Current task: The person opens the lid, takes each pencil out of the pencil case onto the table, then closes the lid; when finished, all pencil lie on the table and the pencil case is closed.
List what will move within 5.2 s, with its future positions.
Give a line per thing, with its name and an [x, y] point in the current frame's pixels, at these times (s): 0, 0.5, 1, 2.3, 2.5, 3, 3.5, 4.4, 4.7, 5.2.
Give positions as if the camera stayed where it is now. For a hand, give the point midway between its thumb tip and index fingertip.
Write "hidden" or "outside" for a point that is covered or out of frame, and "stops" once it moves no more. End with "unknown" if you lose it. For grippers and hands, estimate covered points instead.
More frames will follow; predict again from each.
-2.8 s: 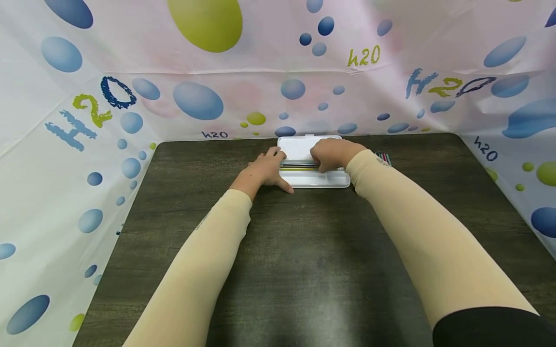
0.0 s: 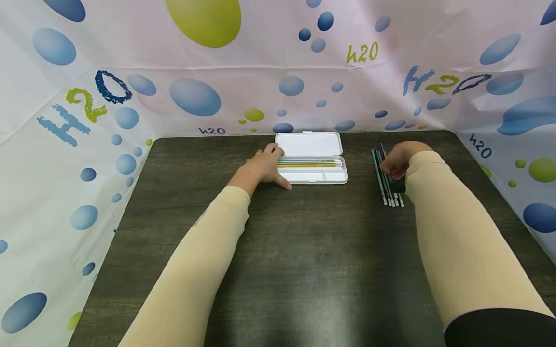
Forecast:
dark blue pencil: [392, 175] [397, 179] [395, 179] [391, 164] stops
right hand: [387, 173] [398, 179] [395, 181] [388, 172] [380, 169] [352, 162] [330, 161] [310, 170] stops

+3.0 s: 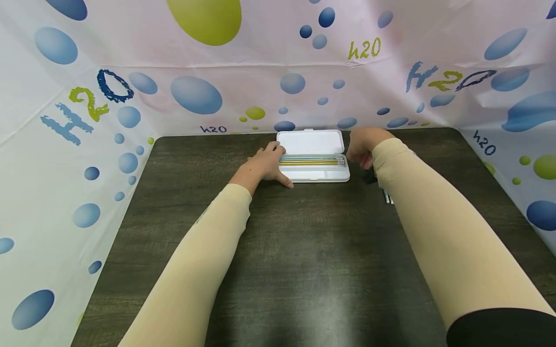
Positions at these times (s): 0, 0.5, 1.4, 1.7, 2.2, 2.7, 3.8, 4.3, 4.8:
light teal pencil: hidden hidden hidden hidden hidden [297, 165] [311, 167] [321, 165] [340, 162]
right hand: [353, 160] [332, 159] [312, 168] [310, 169] [309, 167] [308, 166] [310, 166] [318, 164] [335, 157]

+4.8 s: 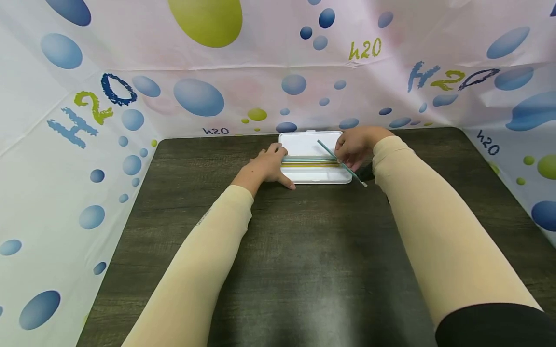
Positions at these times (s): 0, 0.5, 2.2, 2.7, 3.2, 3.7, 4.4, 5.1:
light teal pencil: [341, 163] [371, 166] [406, 177] [407, 178] [401, 164] stops
right hand: [336, 158] [365, 162] [403, 173] [405, 173] [404, 167] [379, 153] [345, 151] [330, 157]

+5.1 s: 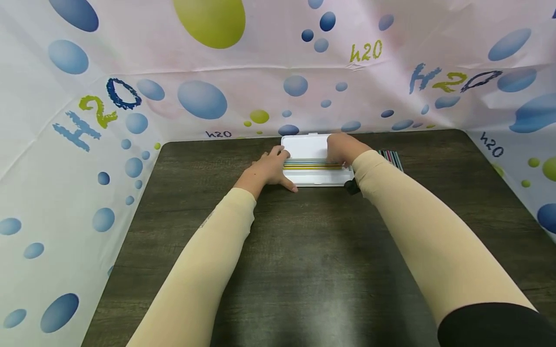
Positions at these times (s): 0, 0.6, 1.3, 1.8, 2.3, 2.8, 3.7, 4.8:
yellow pencil: [314, 169] [314, 169] [314, 169] [314, 169] [314, 169] [308, 165] [317, 161] [352, 152]
right hand: [332, 159] [320, 166] [319, 167] [315, 168] [315, 169] [315, 169] [319, 168] [344, 158]

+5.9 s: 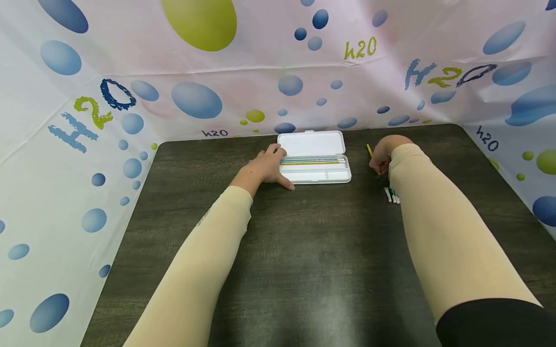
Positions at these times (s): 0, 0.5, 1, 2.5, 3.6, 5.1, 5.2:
yellow pencil: [378, 171] [378, 172] [379, 174] hidden [374, 156] stops
right hand: [378, 170] [378, 171] [379, 172] [346, 156] [316, 160] [311, 167] [312, 166]

